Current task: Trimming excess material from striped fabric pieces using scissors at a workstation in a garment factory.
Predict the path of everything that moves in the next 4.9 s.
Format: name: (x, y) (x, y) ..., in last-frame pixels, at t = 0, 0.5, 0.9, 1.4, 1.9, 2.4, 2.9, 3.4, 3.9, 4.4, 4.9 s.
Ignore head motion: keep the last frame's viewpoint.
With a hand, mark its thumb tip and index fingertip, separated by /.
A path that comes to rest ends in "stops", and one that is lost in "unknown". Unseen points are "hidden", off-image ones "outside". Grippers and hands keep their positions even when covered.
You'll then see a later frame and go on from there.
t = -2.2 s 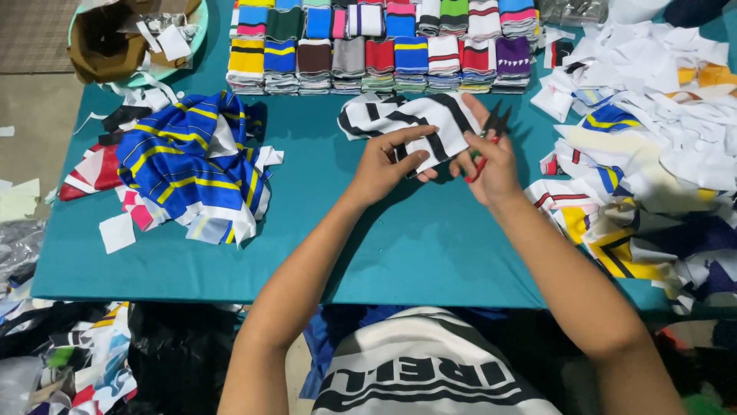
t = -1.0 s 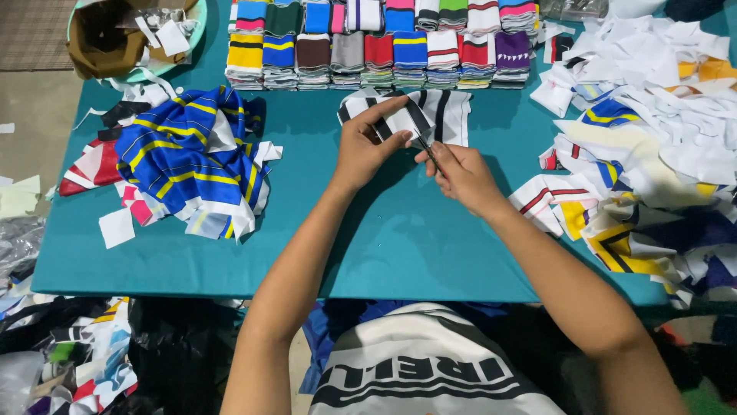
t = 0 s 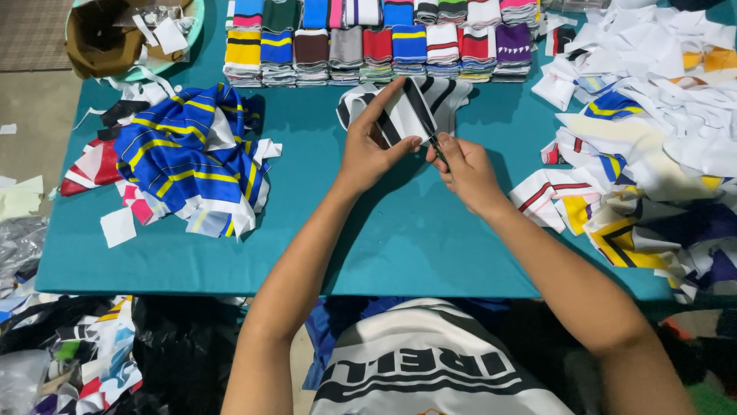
red-handled scissors: (434, 143) (461, 153) (463, 153) (433, 155) stops
left hand: (421, 136)/(398, 77) (410, 140)/(393, 78) (411, 139)/(393, 79) (416, 138)/(398, 80) (419, 142)/(403, 84) (417, 141)/(401, 83) (420, 144)/(406, 84) (418, 140)/(401, 82) (418, 135)/(416, 104) (421, 139)/(414, 98) (421, 139)/(412, 94)
right hand: (442, 131)/(429, 163) (465, 131)/(462, 131) (466, 129)/(457, 120) (440, 140)/(420, 163) (435, 144)/(425, 166) (434, 145)/(420, 167) (435, 145)/(424, 168) (438, 143)/(421, 164) stops

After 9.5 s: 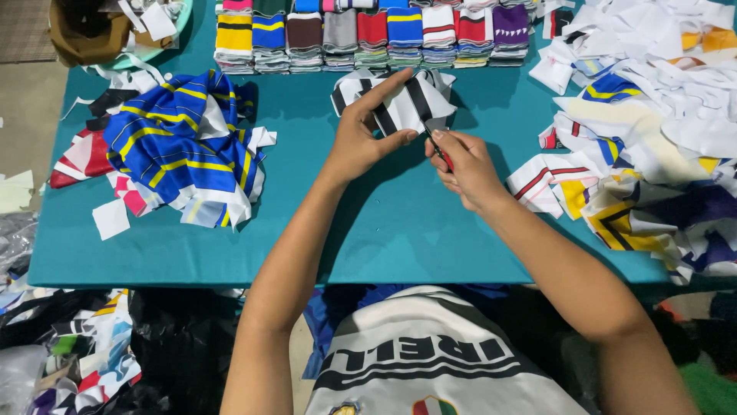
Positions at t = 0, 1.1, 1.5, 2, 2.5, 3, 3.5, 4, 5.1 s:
black-and-white striped fabric: (400, 104) (403, 107) (407, 112) (408, 113) (409, 113) (412, 114) (414, 115) (414, 115) (406, 99)
left hand: (419, 133)/(410, 71) (422, 139)/(415, 77) (432, 146)/(425, 79) (432, 148)/(424, 80) (435, 152)/(429, 81) (437, 156)/(429, 83) (439, 162)/(432, 85) (437, 163)/(431, 85) (380, 87)/(386, 67)
right hand: (434, 132)/(429, 157) (435, 130)/(432, 156) (435, 126)/(435, 157) (435, 126)/(438, 156) (436, 123)/(439, 160) (437, 123)/(446, 156) (438, 123)/(447, 153) (439, 124)/(445, 153) (426, 140)/(435, 138)

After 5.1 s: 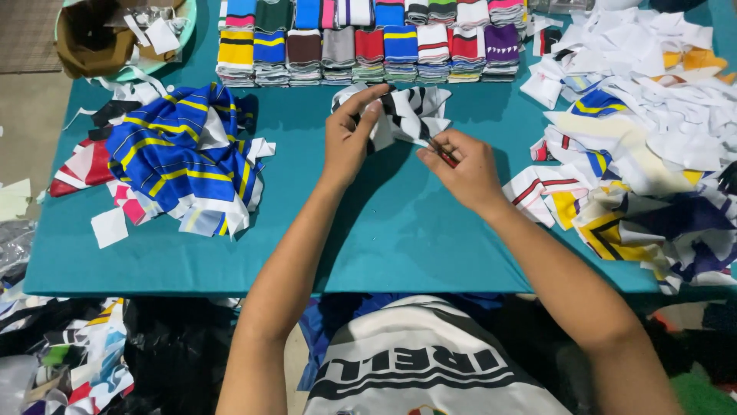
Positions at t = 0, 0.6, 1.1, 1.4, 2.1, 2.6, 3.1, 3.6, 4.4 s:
black-and-white striped fabric: (403, 114) (414, 119) (420, 144) (420, 148) (414, 142) (405, 129) stops
red-handled scissors: (439, 151) (461, 95) (474, 109) (462, 120) (456, 117) (450, 109) (430, 136) (436, 135) (438, 146)
left hand: (378, 103)/(384, 84) (408, 135)/(398, 76) (397, 117)/(401, 102) (417, 139)/(417, 114) (403, 121)/(410, 93) (376, 99)/(375, 72) (377, 106)/(377, 78) (383, 113)/(391, 81) (400, 118)/(397, 79)
right hand: (423, 154)/(431, 151) (442, 110)/(440, 104) (471, 123)/(460, 106) (441, 138)/(447, 110) (449, 123)/(448, 112) (438, 112)/(441, 99) (432, 120)/(415, 115) (439, 131)/(420, 130) (427, 132)/(421, 129)

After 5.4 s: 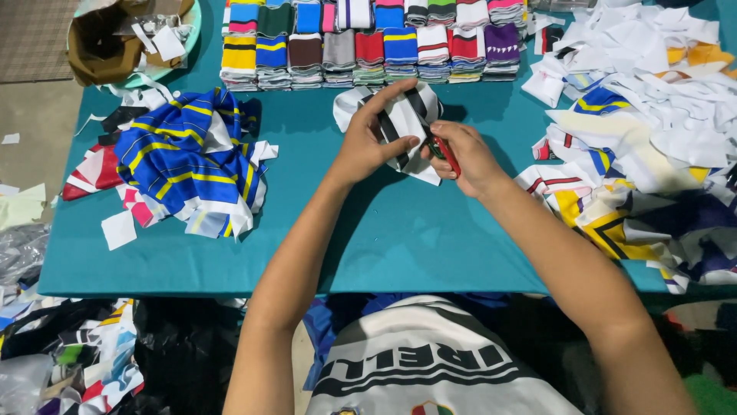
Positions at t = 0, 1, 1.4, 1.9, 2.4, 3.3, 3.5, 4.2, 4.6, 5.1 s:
red-handled scissors: (439, 146) (439, 146) (439, 146) (441, 144) (443, 142) (441, 142) (441, 140) (462, 111) (445, 122) (447, 125)
left hand: (419, 137)/(413, 82) (423, 139)/(417, 82) (422, 139)/(416, 81) (427, 146)/(421, 86) (428, 153)/(426, 88) (429, 158)/(425, 87) (425, 151)/(420, 82) (394, 111)/(399, 75) (385, 96)/(392, 79) (400, 125)/(394, 90)
right hand: (432, 128)/(433, 141) (432, 126)/(430, 136) (432, 126)/(431, 137) (433, 124)/(437, 136) (435, 122)/(438, 134) (433, 121)/(435, 133) (434, 124)/(431, 137) (437, 118)/(439, 112) (431, 126)/(438, 122) (429, 125)/(438, 109)

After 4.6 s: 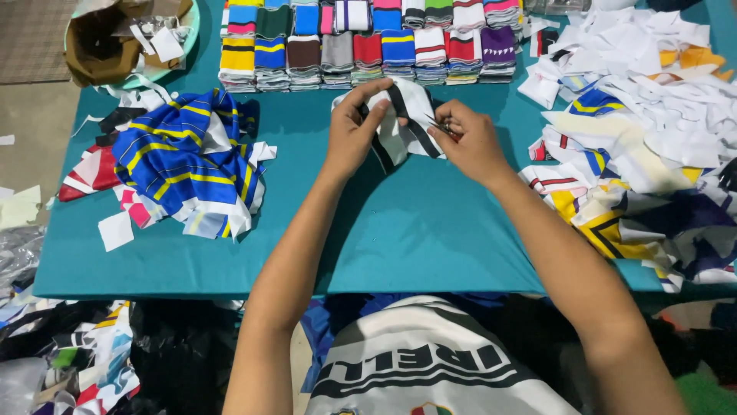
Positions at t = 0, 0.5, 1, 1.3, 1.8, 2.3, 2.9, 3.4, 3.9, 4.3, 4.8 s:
red-handled scissors: (443, 126) (445, 128) (458, 119) (433, 124) (432, 136) (434, 142) stops
left hand: (384, 99)/(390, 83) (398, 129)/(393, 93) (387, 109)/(396, 85) (400, 125)/(397, 86) (402, 121)/(394, 81) (401, 118)/(391, 78) (415, 134)/(410, 85) (418, 136)/(411, 86) (419, 135)/(410, 85) (422, 140)/(416, 88) (422, 143)/(416, 87)
right hand: (429, 130)/(436, 125) (427, 128)/(436, 112) (435, 115)/(451, 98) (431, 122)/(424, 125) (424, 133)/(421, 140) (430, 126)/(422, 140) (436, 123)/(427, 142) (432, 124)/(430, 144) (431, 127)/(429, 139) stops

